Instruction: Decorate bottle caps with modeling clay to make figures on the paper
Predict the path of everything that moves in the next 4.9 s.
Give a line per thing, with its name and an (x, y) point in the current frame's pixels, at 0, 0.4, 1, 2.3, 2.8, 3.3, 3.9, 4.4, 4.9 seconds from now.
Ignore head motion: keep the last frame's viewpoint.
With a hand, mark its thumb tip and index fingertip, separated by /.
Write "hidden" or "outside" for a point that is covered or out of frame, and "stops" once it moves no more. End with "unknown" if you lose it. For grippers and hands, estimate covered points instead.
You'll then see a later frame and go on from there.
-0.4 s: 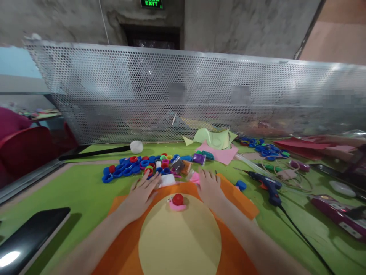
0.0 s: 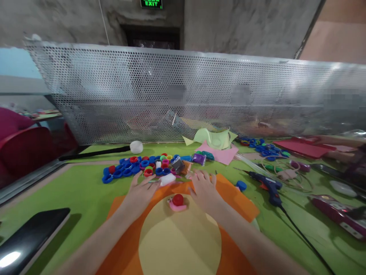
bag of white clay: (167, 180) (166, 182) (168, 202) (165, 178) (163, 182) (163, 185) stops
bag of purple clay: (198, 159) (198, 159) (198, 159) (198, 159) (197, 158) (191, 167) (176, 188) (171, 209) (168, 210)
left hand: (147, 187)/(162, 185) (148, 186)/(158, 186) (162, 192)/(156, 205) (156, 184)/(154, 193) (153, 189)/(151, 188) (155, 196)/(157, 185) (171, 204)/(170, 181) (178, 222)/(175, 198) (176, 221)/(163, 193)
right hand: (192, 185)/(189, 174) (193, 185)/(188, 176) (171, 207)/(163, 188) (190, 180)/(187, 166) (198, 159)/(200, 154) unknown

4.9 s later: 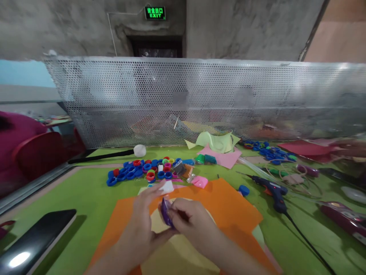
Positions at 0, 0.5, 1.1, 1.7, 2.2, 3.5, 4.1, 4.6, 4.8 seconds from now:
bag of purple clay: (167, 213) (171, 203) (173, 208) (166, 220) (168, 207) (174, 206) (173, 204) (177, 212) (177, 214)
left hand: (175, 225)/(164, 196) (172, 211)/(163, 232) (173, 209)/(163, 232) (169, 210)/(158, 233) (166, 219)/(161, 244) (170, 212)/(160, 234) (164, 209)/(164, 222) (164, 206)/(163, 210) (162, 208)/(162, 214)
right hand: (171, 214)/(178, 223) (163, 225)/(174, 236) (160, 229)/(174, 241) (166, 214)/(174, 228) (174, 226)/(178, 234) (185, 206)/(189, 216) (165, 238)/(172, 195) (176, 215)/(176, 203) (175, 219)/(177, 210)

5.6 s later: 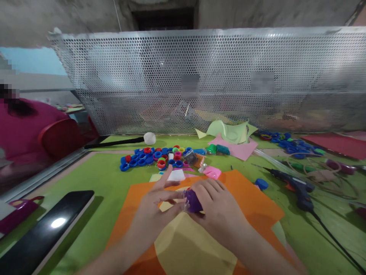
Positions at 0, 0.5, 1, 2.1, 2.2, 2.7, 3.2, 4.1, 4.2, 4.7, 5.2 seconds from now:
bag of purple clay: (193, 201) (190, 203) (189, 204) (192, 212) (192, 211) (191, 216) (189, 216) (192, 214) stops
left hand: (184, 201)/(188, 202) (186, 203)/(193, 204) (182, 200)/(187, 200) (174, 199)/(184, 197) (174, 198)/(185, 197) (181, 203)/(186, 205) (176, 197)/(184, 199) (177, 201)/(190, 205) (176, 201)/(190, 205) (176, 199)/(188, 194) (178, 201)/(188, 199)
right hand: (187, 202)/(190, 195) (186, 204)/(188, 199) (184, 210)/(188, 199) (182, 224)/(182, 184) (182, 224)/(182, 184) (183, 229)/(180, 188) (179, 230)/(179, 188) (178, 229)/(183, 185) (179, 227)/(183, 184) (177, 228)/(182, 184) (176, 230)/(182, 184)

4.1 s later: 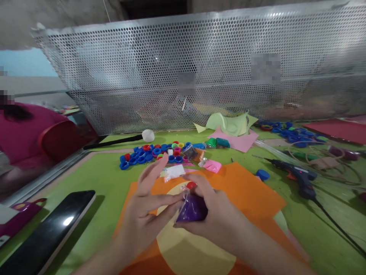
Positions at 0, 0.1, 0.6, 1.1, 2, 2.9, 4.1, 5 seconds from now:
bag of purple clay: (192, 209) (192, 208) (190, 207) (190, 208) (190, 199) (202, 186) (207, 195) (211, 197)
small piece of purple clay: hidden hidden hidden hidden (168, 181) hidden (178, 214) hidden
left hand: (175, 197)/(189, 200) (175, 196)/(189, 200) (175, 195)/(186, 189) (176, 197)/(186, 195) (160, 174)/(161, 175) (167, 183)/(172, 180) (179, 212)/(181, 197) (190, 204)/(189, 197)
right hand: (178, 224)/(182, 180) (178, 222)/(182, 179) (177, 223)/(181, 179) (176, 225)/(180, 180) (180, 212)/(183, 177) (194, 181)/(196, 186) (199, 180)/(195, 195) (198, 174)/(197, 181)

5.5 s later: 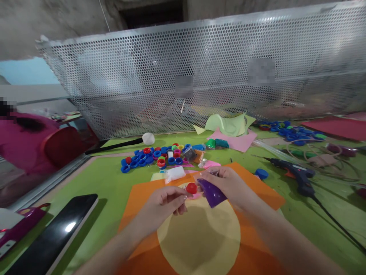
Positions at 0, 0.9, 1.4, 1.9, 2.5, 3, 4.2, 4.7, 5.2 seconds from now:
bag of purple clay: (212, 192) (221, 182) (214, 186) (216, 181) (208, 175) (209, 178) (216, 176) stops
left hand: (188, 198)/(190, 198) (190, 212)/(189, 198) (190, 212)/(189, 197) (191, 209)/(189, 195) (188, 197)/(190, 195) (189, 200)/(190, 191) (187, 201)/(187, 182) (187, 199)/(185, 182) (186, 196)/(185, 183)
right hand: (198, 172)/(200, 180) (204, 167)/(208, 162) (206, 170)/(204, 172) (213, 164)/(206, 166) (210, 165)/(208, 156) (203, 175)/(198, 169) (194, 191)/(187, 182) (193, 189)/(187, 183) (193, 191)/(188, 186)

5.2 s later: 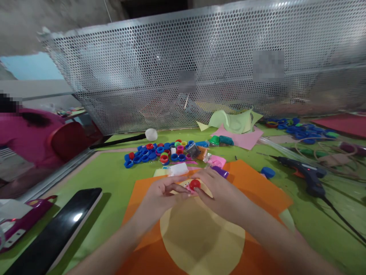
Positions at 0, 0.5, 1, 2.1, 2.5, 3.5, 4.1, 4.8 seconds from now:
left hand: (190, 193)/(188, 179) (189, 190)/(190, 178) (189, 188)/(188, 176) (193, 198)/(197, 183) (182, 183)/(197, 181) (178, 186)/(195, 187) (178, 187)/(195, 183) (197, 219)/(192, 182)
right hand: (197, 188)/(191, 182) (196, 190)/(189, 183) (193, 201)/(184, 188) (193, 202)/(188, 201) (197, 204)/(192, 205) (198, 203)/(191, 203) (197, 204)/(193, 204) (196, 205)/(194, 207)

